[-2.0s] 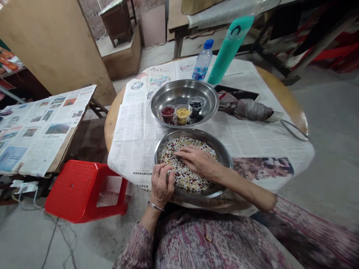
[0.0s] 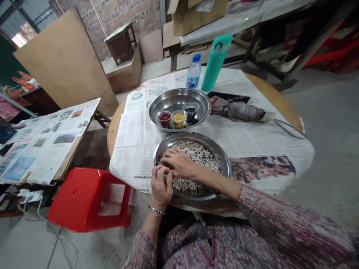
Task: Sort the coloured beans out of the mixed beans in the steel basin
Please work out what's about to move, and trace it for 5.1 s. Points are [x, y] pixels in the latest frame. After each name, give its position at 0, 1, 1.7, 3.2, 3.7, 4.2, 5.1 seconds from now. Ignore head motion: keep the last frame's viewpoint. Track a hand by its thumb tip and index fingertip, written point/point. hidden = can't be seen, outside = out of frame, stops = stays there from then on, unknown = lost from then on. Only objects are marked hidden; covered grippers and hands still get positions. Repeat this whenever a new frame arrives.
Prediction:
left hand: [168, 174]/[170, 170] [202, 167]/[189, 145] [201, 164]/[198, 143] [204, 162]/[197, 142] [216, 184]/[218, 161] [211, 187]/[212, 158] [204, 185]/[199, 155]
right hand: [165, 168]/[162, 163] [216, 160]/[211, 158] [217, 161]/[212, 155] [217, 161]/[210, 157] [226, 160]/[212, 154] stops

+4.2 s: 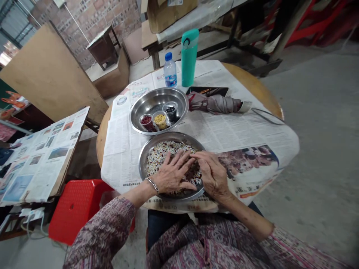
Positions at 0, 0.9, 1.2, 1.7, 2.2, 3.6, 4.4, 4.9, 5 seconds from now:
left hand: [196, 189]/[194, 158] [189, 186]/[182, 156] [199, 182]/[201, 164] [174, 153]/[170, 146] [187, 166]/[189, 164] [196, 178]/[195, 154] [175, 166]/[180, 163] [194, 159]/[190, 149] [194, 168]/[194, 160]

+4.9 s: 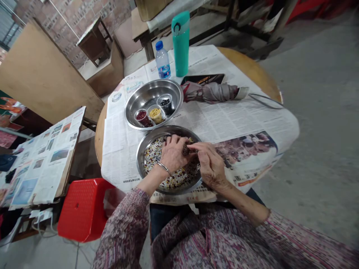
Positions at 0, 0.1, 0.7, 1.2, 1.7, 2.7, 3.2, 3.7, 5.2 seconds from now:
left hand: [190, 152]/[186, 142] [191, 161]/[191, 152] [164, 176]/[167, 174] [177, 164]/[179, 150] [165, 161]/[170, 163] [175, 169]/[180, 170] [172, 169]/[172, 165] [182, 163]/[187, 161] [169, 168]/[174, 168]

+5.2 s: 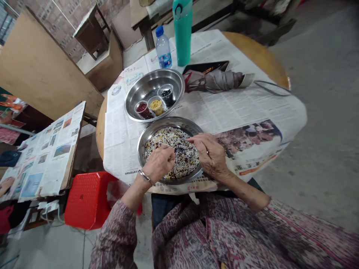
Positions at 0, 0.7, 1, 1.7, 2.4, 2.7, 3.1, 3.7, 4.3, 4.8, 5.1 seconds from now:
left hand: [171, 159]/[175, 159] [173, 142]/[174, 138] [170, 143]/[166, 135] [171, 145]/[175, 142] [165, 169]/[162, 155] [168, 146]/[174, 143] [180, 159]/[166, 143] [169, 146]/[177, 144] [157, 160]/[159, 164] [152, 159]/[157, 160] [149, 160]/[153, 159]
right hand: [198, 142]/[187, 143] [197, 142]/[186, 144] [197, 142]/[186, 144] [197, 142]/[187, 144] [197, 143]/[187, 145] [197, 143]/[187, 145] [197, 143]/[187, 145] [196, 144]/[186, 145] [187, 149]/[184, 148] [183, 164]/[182, 156] [167, 168]/[159, 168]

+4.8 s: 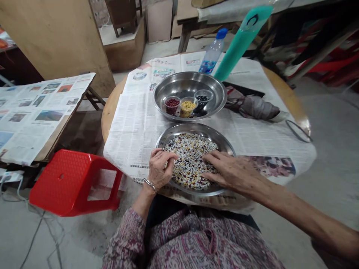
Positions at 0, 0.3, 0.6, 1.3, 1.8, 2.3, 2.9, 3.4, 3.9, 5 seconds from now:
left hand: [173, 157]/[178, 160] [168, 157]/[173, 157] [170, 155]/[173, 154] [170, 156]/[174, 158] [174, 157]/[176, 159] [170, 156]/[172, 162] [172, 155]/[172, 158] [173, 156]/[176, 157] [171, 156]/[174, 159] [173, 157]/[172, 155]
right hand: [201, 171]/[201, 163] [184, 170]/[175, 168] [178, 178]/[173, 178] [185, 148]/[183, 141] [194, 180]/[188, 185] [173, 148]/[173, 138] [205, 165]/[200, 164] [194, 147]/[191, 143] [191, 170]/[189, 172] [169, 163]/[164, 157]

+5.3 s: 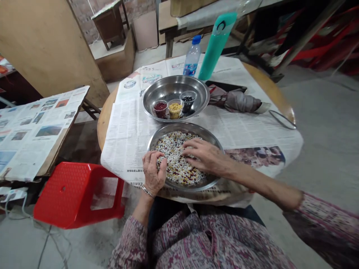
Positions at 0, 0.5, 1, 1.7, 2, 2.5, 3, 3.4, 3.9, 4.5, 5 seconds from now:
left hand: [164, 159]/[165, 158] [163, 159]/[165, 158] [162, 158]/[165, 156] [162, 158]/[165, 157] [162, 158]/[166, 157] [161, 158]/[166, 159] [160, 159]/[160, 152] [175, 167]/[170, 159] [185, 173]/[187, 163] [173, 153]/[167, 139] [178, 155]/[181, 148]
right hand: [186, 158]/[182, 157] [189, 161]/[182, 158] [174, 161]/[169, 162] [179, 167]/[173, 169] [179, 164]/[173, 166] [199, 166]/[191, 164] [168, 170]/[163, 171] [193, 145]/[185, 142] [193, 168]/[184, 161] [181, 142]/[173, 135] [188, 154]/[181, 155]

